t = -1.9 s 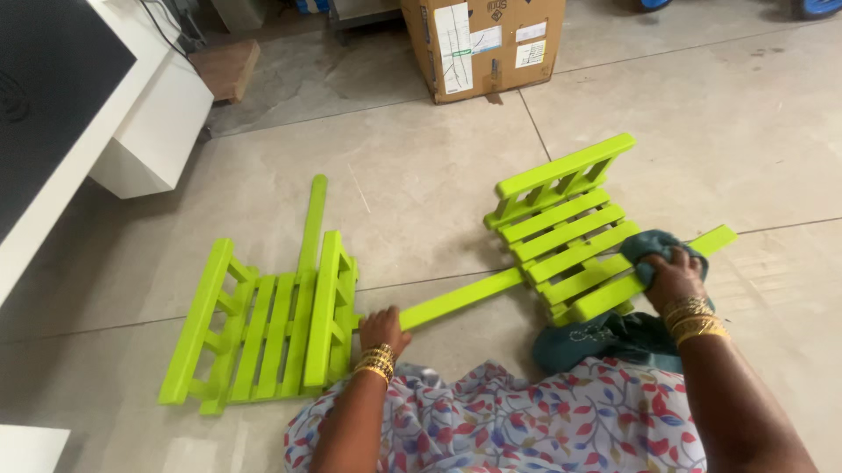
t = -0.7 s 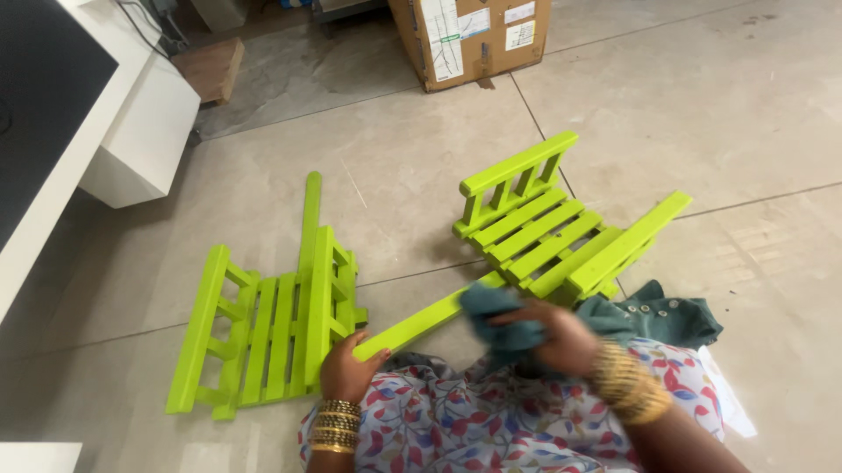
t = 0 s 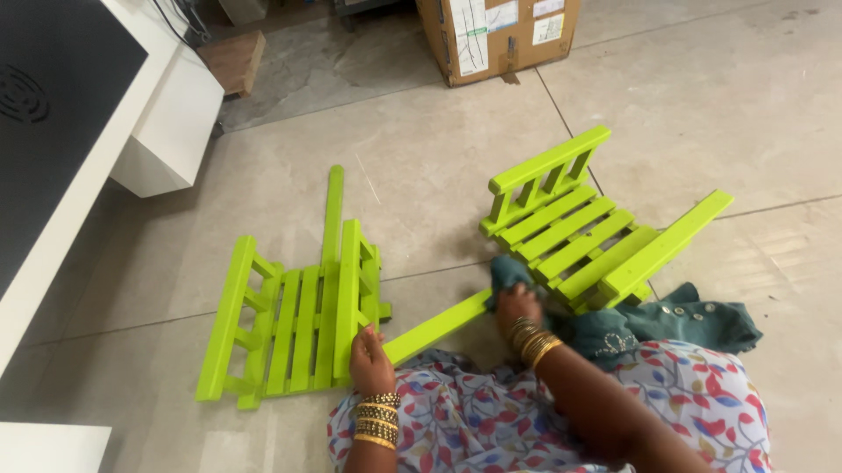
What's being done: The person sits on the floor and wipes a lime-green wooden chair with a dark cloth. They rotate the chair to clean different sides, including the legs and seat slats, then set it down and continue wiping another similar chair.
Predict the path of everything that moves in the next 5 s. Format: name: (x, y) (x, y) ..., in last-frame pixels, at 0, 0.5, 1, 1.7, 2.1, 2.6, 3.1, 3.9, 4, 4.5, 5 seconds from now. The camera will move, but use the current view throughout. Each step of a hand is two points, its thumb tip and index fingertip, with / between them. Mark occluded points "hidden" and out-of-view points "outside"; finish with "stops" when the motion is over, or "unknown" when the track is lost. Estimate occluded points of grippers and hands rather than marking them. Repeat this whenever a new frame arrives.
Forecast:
lime-green slatted wooden chair with long handle: (568, 244) (573, 243) (570, 243) (574, 241) (573, 241) (572, 240) (578, 239) (583, 243) (579, 243) (581, 237) (584, 238)
dark teal cloth: (518, 289) (520, 286) (460, 315) (536, 286) (514, 269) (547, 342) (521, 271) (553, 286) (535, 302) (550, 285) (544, 290)
left hand: (369, 331)/(373, 326) (363, 336)/(367, 330) (363, 334)/(368, 329) (380, 332)/(375, 330) (378, 331)/(372, 330) (381, 332)/(378, 330) (377, 337)/(374, 333) (379, 336)/(376, 333) (378, 334)/(374, 332) (383, 341)/(376, 341) (381, 342)/(376, 342)
right hand: (503, 306)/(506, 294) (508, 306)/(517, 288) (473, 342)/(461, 319) (522, 289)/(534, 284) (505, 277)/(510, 272) (533, 303)/(539, 307) (506, 269)/(507, 261) (537, 262)/(547, 248) (523, 269)/(519, 253) (572, 236)/(585, 240) (541, 245)/(555, 241)

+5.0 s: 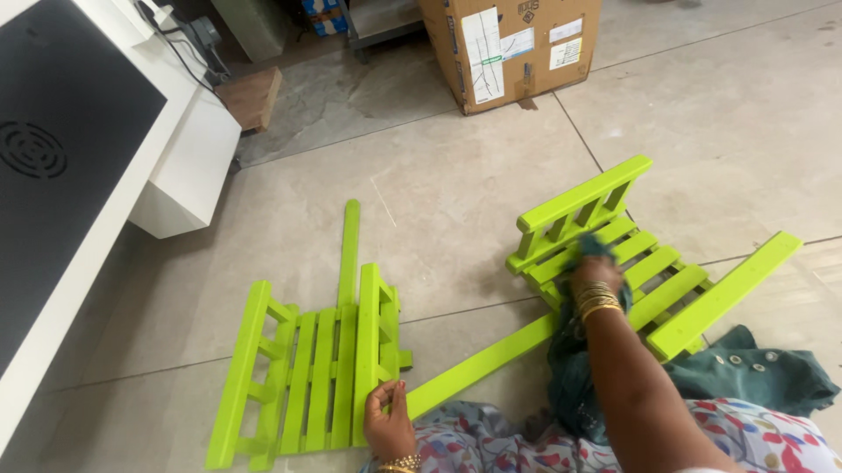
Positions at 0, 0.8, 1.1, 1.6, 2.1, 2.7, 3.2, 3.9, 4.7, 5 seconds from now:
lime-green slatted wooden chair with long handle: (616, 269) (621, 267) (622, 267) (613, 278) (608, 270) (642, 264) (611, 284) (579, 244) (569, 263) (562, 265)
dark teal cloth: (572, 322) (561, 325) (559, 282) (552, 383) (562, 390) (611, 361) (613, 336) (626, 312) (657, 247) (638, 215)
left hand: (401, 385)/(395, 384) (407, 382)/(401, 382) (406, 383)/(400, 382) (403, 377)/(399, 378) (394, 392)/(396, 371) (489, 251)/(461, 249) (643, 113)/(563, 115) (532, 220)/(481, 158) (556, 236)/(534, 238) (553, 232)/(540, 241)
right hand: (567, 274)/(582, 269) (551, 258)/(556, 252) (571, 218)/(573, 199) (558, 367)/(558, 363) (596, 400)/(593, 372) (636, 359)/(638, 334) (619, 308)/(618, 272) (615, 255)/(615, 219) (697, 145)/(710, 131) outside

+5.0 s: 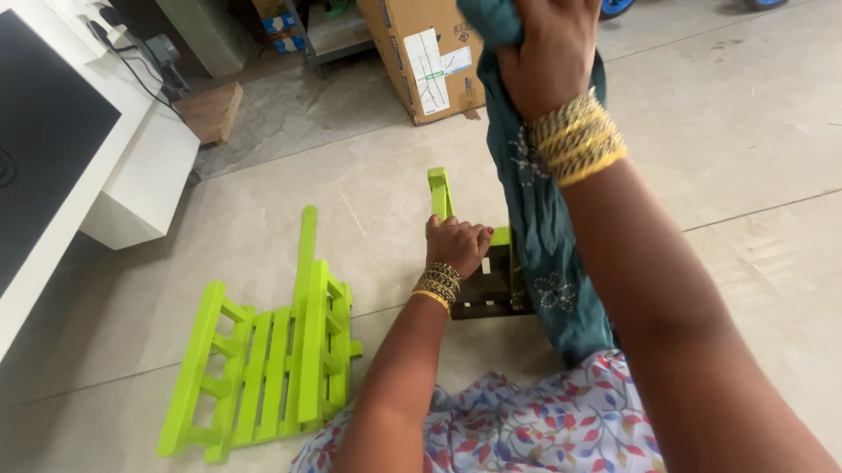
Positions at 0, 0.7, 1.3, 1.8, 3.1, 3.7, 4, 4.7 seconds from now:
lime-green slatted wooden chair with long handle: (500, 258) (533, 254) (534, 255) (540, 258) (541, 257) (542, 257) (540, 256) (531, 258)
dark teal cloth: (539, 204) (539, 347) (527, 328) (517, 344) (512, 341) (513, 342) (510, 350) (532, 354)
right hand: (513, 17)/outside (529, 353)/(513, 334) (475, 309)/(476, 295) (445, 315)/(455, 305) (473, 305)/(481, 297) (484, 287)/(488, 279) (440, 359)/(416, 351) (559, 294)/(553, 280)

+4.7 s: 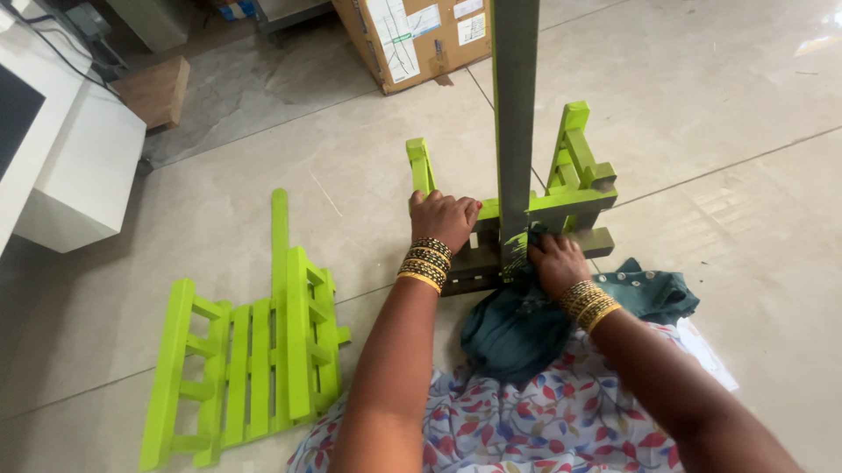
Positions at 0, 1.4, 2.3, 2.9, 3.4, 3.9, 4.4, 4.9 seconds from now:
dark teal cloth: (520, 322) (564, 305) (523, 312) (519, 311) (532, 317) (524, 319) (528, 314) (568, 308)
right hand: (543, 261)/(537, 248) (643, 269)/(649, 251) (475, 303)/(468, 289) (435, 315)/(427, 298) (549, 275)/(562, 271) (508, 293)/(514, 284) (494, 298)/(500, 293) (620, 262)/(629, 259)

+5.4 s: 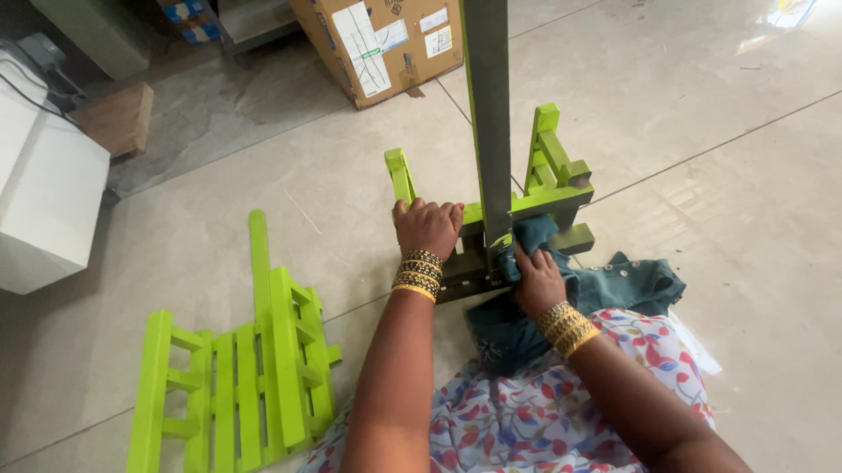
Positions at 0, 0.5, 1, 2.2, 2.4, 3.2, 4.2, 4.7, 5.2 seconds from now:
dark teal cloth: (526, 300) (577, 293) (539, 293) (555, 295) (584, 289) (582, 263) (569, 277) (531, 277) (498, 279)
left hand: (457, 203)/(447, 219) (457, 205)/(447, 219) (456, 204)/(446, 218) (456, 204)/(445, 218) (456, 204)/(446, 217) (452, 204)/(441, 219) (450, 202)/(440, 217) (453, 202)/(443, 216) (443, 205)/(432, 183)
right hand: (527, 277)/(517, 241) (616, 257)/(635, 236) (535, 262)/(513, 241) (597, 248)/(591, 235) (650, 238)/(646, 215) (635, 183)/(640, 186) (604, 227)/(610, 208) (521, 257)/(515, 230) (484, 297)/(477, 277)

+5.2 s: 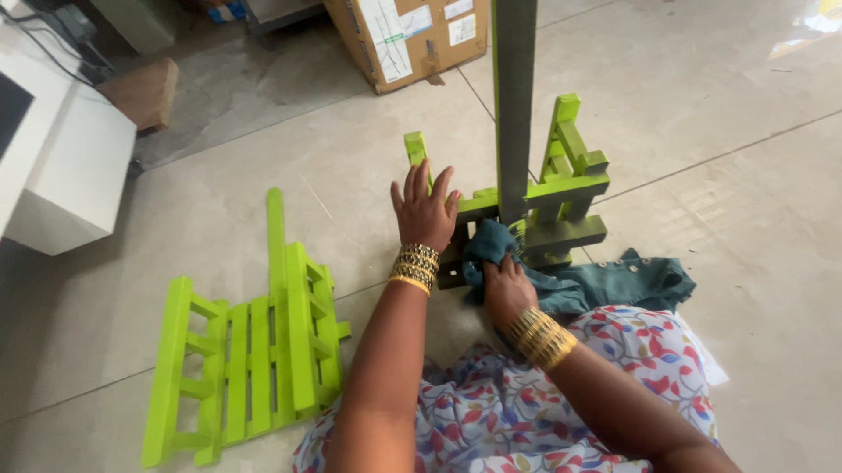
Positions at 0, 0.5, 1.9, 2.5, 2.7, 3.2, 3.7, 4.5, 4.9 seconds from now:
lime-green slatted wooden chair with long handle: (513, 217) (519, 219) (519, 218) (518, 220) (519, 218) (521, 218) (521, 218) (514, 235) (507, 231)
dark teal cloth: (507, 269) (497, 277) (472, 293) (469, 298) (468, 335) (452, 333) (528, 301) (523, 304) (554, 291)
left hand: (457, 193)/(448, 170) (445, 203)/(443, 183) (446, 204)/(445, 184) (446, 202)/(442, 176) (435, 212)/(406, 177) (402, 303)/(386, 289) (439, 319)/(424, 303) (476, 276)/(442, 236) (475, 239)/(457, 209)
right hand: (492, 287)/(486, 266) (472, 260)/(488, 256) (469, 247)/(489, 242) (476, 247)/(490, 247) (423, 316)/(420, 303) (421, 333)/(435, 326) (571, 276)/(568, 258) (537, 264)/(540, 260) (596, 259)/(605, 254)

